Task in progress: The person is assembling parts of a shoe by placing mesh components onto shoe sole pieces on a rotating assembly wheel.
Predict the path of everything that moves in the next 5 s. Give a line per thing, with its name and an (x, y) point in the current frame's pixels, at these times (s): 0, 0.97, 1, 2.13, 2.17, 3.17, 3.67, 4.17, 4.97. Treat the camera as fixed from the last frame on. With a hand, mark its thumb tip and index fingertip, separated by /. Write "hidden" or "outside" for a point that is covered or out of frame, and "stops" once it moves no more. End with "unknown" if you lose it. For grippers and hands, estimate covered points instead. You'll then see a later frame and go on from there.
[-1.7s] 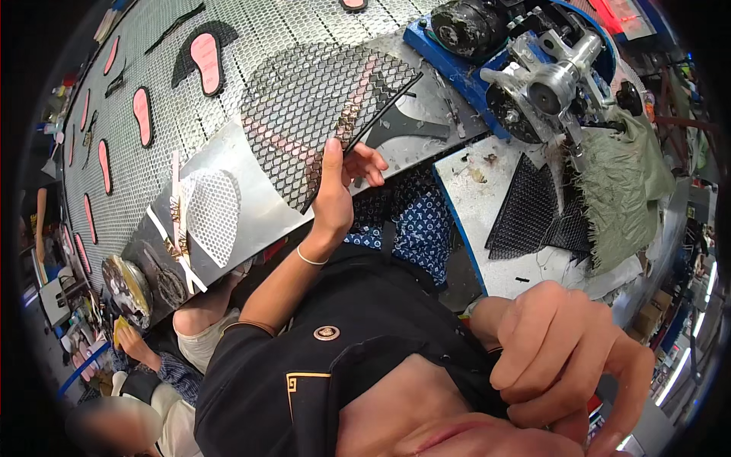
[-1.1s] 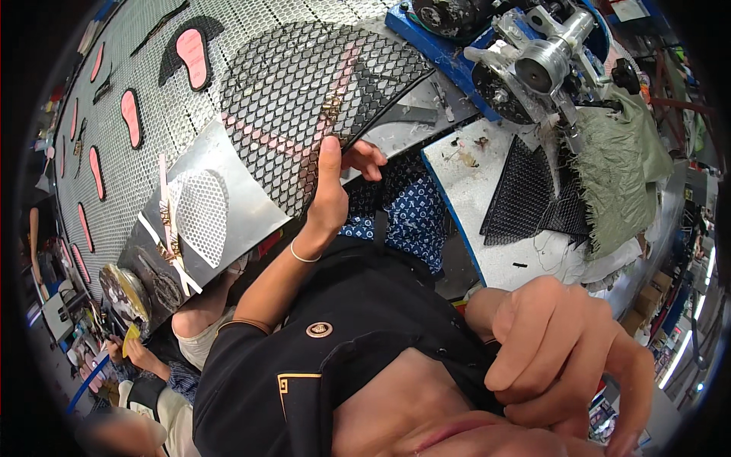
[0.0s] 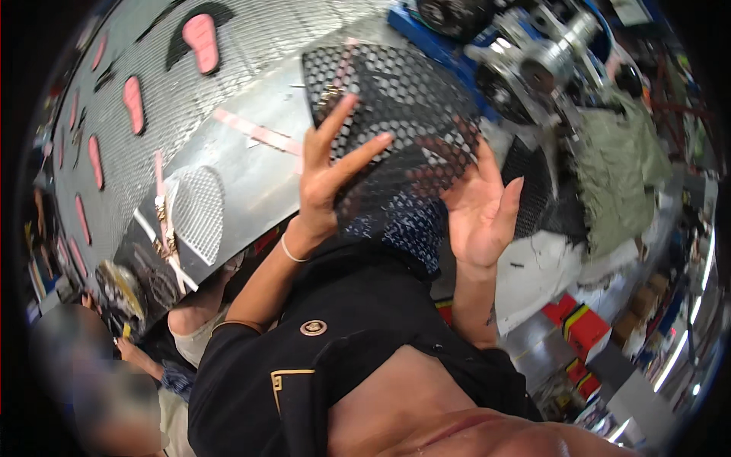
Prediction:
black mesh shoe upper: (391, 131) (106, 103) (115, 102) (155, 53) stops
black mesh shoe upper: (529, 189) (529, 189) (529, 189) (529, 189) (529, 189) (504, 190) (499, 182) (509, 196) (432, 128)
pink and black shoe sole: (134, 104) (134, 104) (134, 104) (134, 58) (130, 62) (155, 81) stops
left hand: (382, 173)/(385, 137) (122, 118)/(95, 125) (130, 118)/(102, 125) (147, 83)/(136, 82) (145, 84)/(131, 85) (276, 101)/(256, 60) (479, 218)/(494, 181) (501, 161)/(500, 187) (422, 161)/(423, 182)
right hand: (530, 179)/(456, 125) (351, 164)/(366, 120) (351, 163)/(367, 121) (354, 162)/(367, 123) (354, 162)/(367, 123) (512, 202)/(530, 201) (481, 218)/(516, 199) (530, 246)/(532, 230) (512, 159)/(509, 150)

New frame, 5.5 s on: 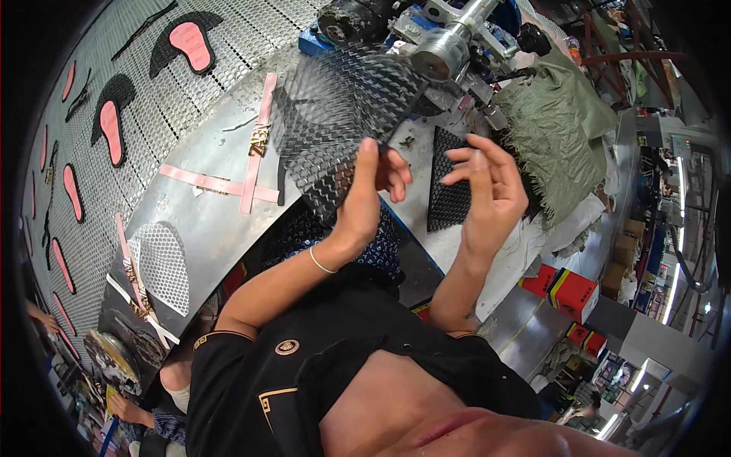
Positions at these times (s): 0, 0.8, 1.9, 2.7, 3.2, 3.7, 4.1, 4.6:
black mesh shoe upper: (340, 120) (372, 225) (267, 104) (37, 251) (71, 200) (66, 198) (50, 201) (75, 163)
pink and black shoe sole: (73, 192) (73, 192) (73, 192) (73, 192) (73, 192) (73, 192) (73, 192) (78, 162)
left hand: (365, 140)/(401, 168) (360, 208)/(374, 183) (234, 106)/(284, 110) (47, 217)/(43, 215) (91, 179)/(68, 188) (95, 170)/(84, 171) (73, 191)/(68, 181) (106, 161)/(88, 168)
right hand: (477, 157)/(473, 139) (431, 201)/(444, 175) (412, 174)/(411, 161) (300, 186)/(302, 153) (293, 188)/(292, 156) stops

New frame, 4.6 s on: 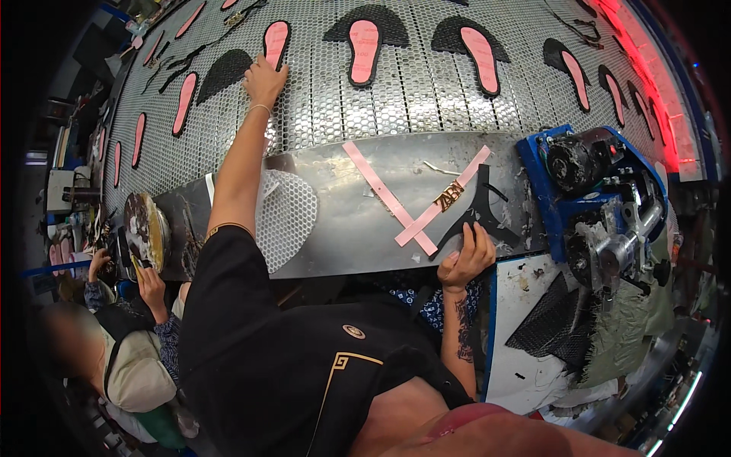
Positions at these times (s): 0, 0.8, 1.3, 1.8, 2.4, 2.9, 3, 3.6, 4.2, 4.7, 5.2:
black mesh shoe upper: (544, 321) (544, 321) (544, 321) (552, 306) (566, 321) (527, 306) (531, 306) (520, 253) (499, 238) (449, 231) (477, 296)
pink and black shoe sole: (274, 48) (264, 46) (260, 43) (268, 90) stops
left hand: (282, 68)/(258, 58) (258, 71)/(231, 58) (263, 73)/(228, 63) (332, 115)/(316, 76) (498, 321)/(522, 299) (535, 308)/(530, 314) (542, 302)/(530, 320) (508, 237)/(506, 254) (490, 273)/(495, 302) (448, 262)/(470, 245) (457, 302)/(473, 286)
right hand: (456, 252)/(469, 225) (454, 254)/(469, 226) (455, 253)/(467, 226) (532, 307)/(553, 305) (546, 339)/(558, 342) (537, 349)/(547, 332) (528, 348)/(533, 338) (543, 292)/(536, 287) (562, 292)/(563, 286) (475, 299)/(487, 281) (504, 304)/(521, 284)

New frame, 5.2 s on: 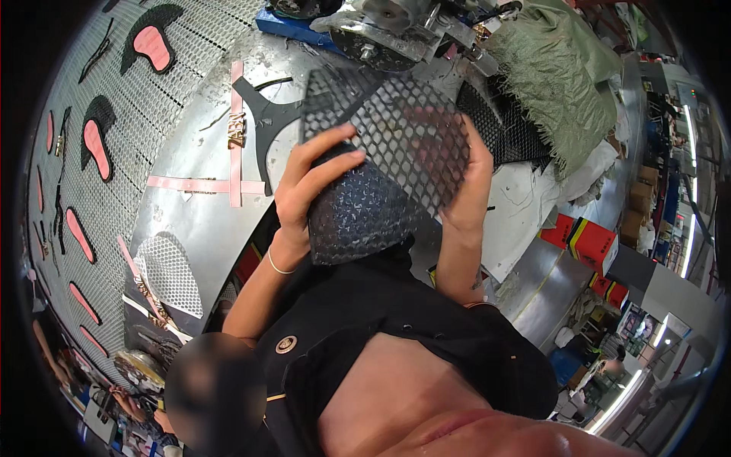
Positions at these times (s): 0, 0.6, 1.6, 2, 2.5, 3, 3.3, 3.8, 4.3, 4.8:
black mesh shoe upper: (383, 160) (460, 128) (68, 189) (63, 221) (94, 221) (106, 177) stops
pink and black shoe sole: (79, 234) (79, 234) (79, 234) (79, 234) (79, 234) (76, 217) (77, 205) (91, 176) (97, 185) (102, 201)
left hand: (362, 183)/(356, 148) (409, 93)/(415, 142) (84, 190)/(83, 175) (83, 208)/(65, 213) (110, 218)/(99, 244) (103, 211)/(88, 224) (94, 201)/(97, 193) (119, 184)/(91, 191) (120, 189)/(95, 203) (122, 206)/(100, 217)
right hand: (422, 142)/(425, 106) (468, 185)/(479, 155) (410, 126)/(406, 120) (411, 121)/(409, 119) (413, 125)/(412, 121) (414, 124)/(411, 119) (415, 123)/(414, 119) (413, 124)/(411, 119) stops

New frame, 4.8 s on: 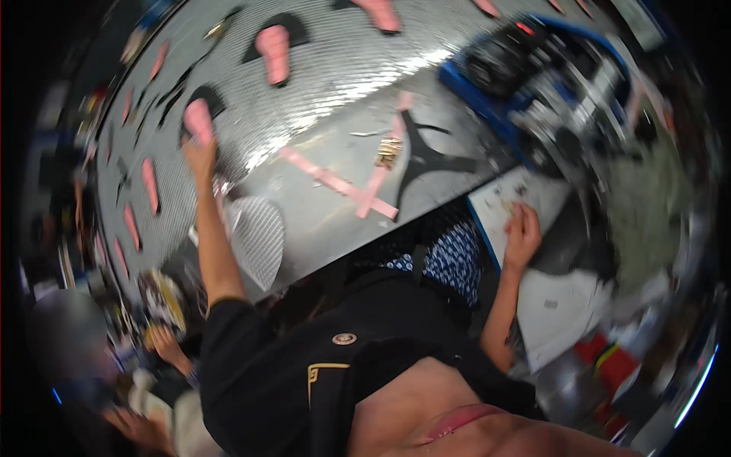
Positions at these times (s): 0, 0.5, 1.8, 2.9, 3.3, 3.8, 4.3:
black mesh shoe upper: (565, 238) (562, 243) (503, 257) (526, 239) (517, 224) (464, 186) (425, 164)
pink and black shoe sole: (199, 121) (237, 120) stops
left hand: (215, 135)/(187, 132) (269, 129)/(236, 106) (487, 235)/(492, 232) (507, 201)/(512, 229) (503, 175)/(513, 208) (449, 206)/(460, 220) (441, 201)/(474, 225)
right hand: (517, 213)/(515, 207) (558, 235)/(572, 234) (560, 246)/(558, 235) (547, 267)/(536, 263) (557, 243)/(547, 242) (535, 200)/(534, 195) (530, 228)/(521, 219)

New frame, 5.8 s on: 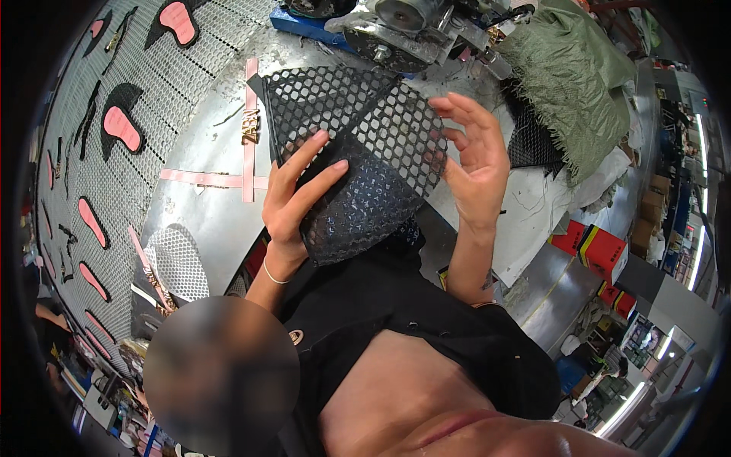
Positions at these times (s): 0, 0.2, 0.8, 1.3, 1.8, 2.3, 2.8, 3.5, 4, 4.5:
black mesh shoe upper: (352, 154) (355, 161) (360, 173) (404, 171) (401, 187) (450, 144) (389, 103) (310, 119) (323, 175) (308, 179)
left hand: (349, 195)/(341, 161) (347, 198)/(338, 163) (344, 199)/(339, 162) (368, 174)/(384, 160) (374, 174)/(378, 184) (412, 98)/(420, 155) (326, 67)/(340, 107) (314, 160)/(355, 199) (304, 204)/(298, 177) (298, 213)/(293, 189)
right hand: (434, 152)/(448, 98) (442, 158)/(443, 122) (432, 161)/(441, 148) (424, 184)/(440, 136) (431, 173)/(435, 157) (476, 169)/(487, 137) (435, 105)/(457, 60) (443, 106)/(481, 66) (469, 181)/(355, 137) (476, 169)/(366, 141)

